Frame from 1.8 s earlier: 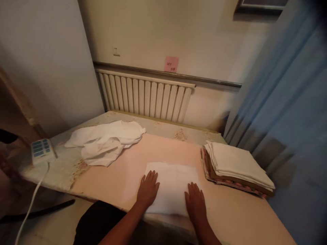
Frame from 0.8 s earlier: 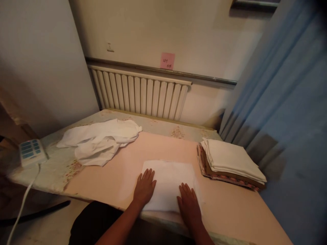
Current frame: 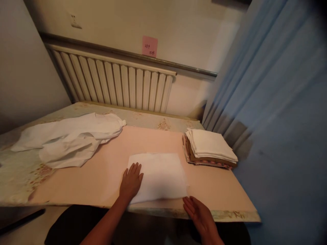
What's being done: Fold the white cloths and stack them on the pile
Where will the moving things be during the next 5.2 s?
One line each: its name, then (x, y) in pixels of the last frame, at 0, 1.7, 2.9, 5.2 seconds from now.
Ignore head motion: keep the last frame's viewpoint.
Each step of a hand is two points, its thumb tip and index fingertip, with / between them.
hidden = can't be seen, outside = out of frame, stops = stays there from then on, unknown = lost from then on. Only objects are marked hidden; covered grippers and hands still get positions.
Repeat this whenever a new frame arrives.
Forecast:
folded white cloth: (157, 176) (158, 167) (212, 139) (206, 144)
left hand: (142, 173)/(141, 165) (144, 153)/(145, 152) (196, 134)/(194, 132) unknown
right hand: (193, 197)/(191, 199) (184, 157)/(181, 152) unknown

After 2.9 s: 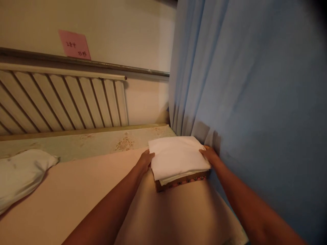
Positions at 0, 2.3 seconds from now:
folded white cloth: (178, 155) (171, 168)

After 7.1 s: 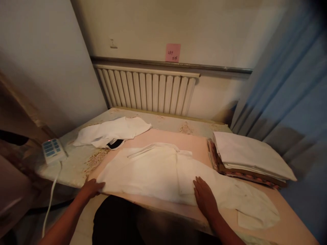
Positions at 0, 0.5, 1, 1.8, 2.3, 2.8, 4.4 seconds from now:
left hand: (104, 180)/(100, 183) (103, 178)/(100, 178) (104, 178)/(106, 175) (101, 194)/(105, 185) (101, 189)/(93, 184) (108, 169)/(108, 165) (101, 180)/(97, 183)

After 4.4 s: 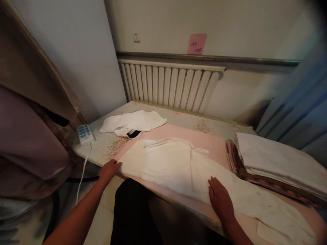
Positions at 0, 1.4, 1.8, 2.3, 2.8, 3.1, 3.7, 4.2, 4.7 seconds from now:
long white garment: (185, 170) (179, 162) (179, 162) (179, 162) (179, 162) (180, 163) (182, 164) (179, 162) (171, 160)
left hand: (121, 163)/(118, 166) (150, 154)/(150, 150) (155, 142)/(154, 138) (159, 141)/(157, 138) (187, 163)/(189, 158) (204, 184)/(205, 176) (189, 171)/(194, 169) (170, 161)/(168, 161) (173, 161)/(174, 157)
right hand: (209, 188)/(208, 180) (203, 187)/(202, 178) (204, 186)/(202, 178) (205, 185)/(202, 176) (209, 185)/(209, 174) (213, 186)/(210, 174) (213, 185)/(210, 175) (212, 185)/(209, 175) (210, 185)/(206, 175)

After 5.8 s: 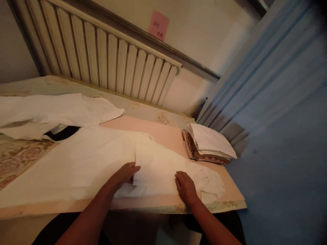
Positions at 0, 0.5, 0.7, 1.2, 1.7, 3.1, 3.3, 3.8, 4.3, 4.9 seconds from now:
left hand: (141, 168)/(137, 172) (142, 167)/(135, 170) (140, 171)/(135, 172) (139, 169)/(133, 170) (139, 163)/(134, 165) (137, 162)/(140, 152) (143, 167)/(149, 160) (145, 171)/(146, 161) stops
right hand: (179, 179)/(175, 175) (180, 186)/(176, 184) (179, 185)/(176, 185) (160, 173)/(158, 164) (157, 144)/(151, 142) unknown

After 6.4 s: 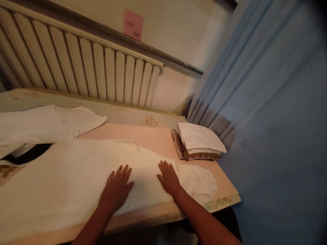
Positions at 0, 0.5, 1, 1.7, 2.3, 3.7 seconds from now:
right hand: (159, 175)/(158, 165) (207, 177)/(205, 171) (211, 182)/(213, 183) (216, 181)/(215, 185) (217, 175)/(216, 175) (208, 162)/(206, 163)

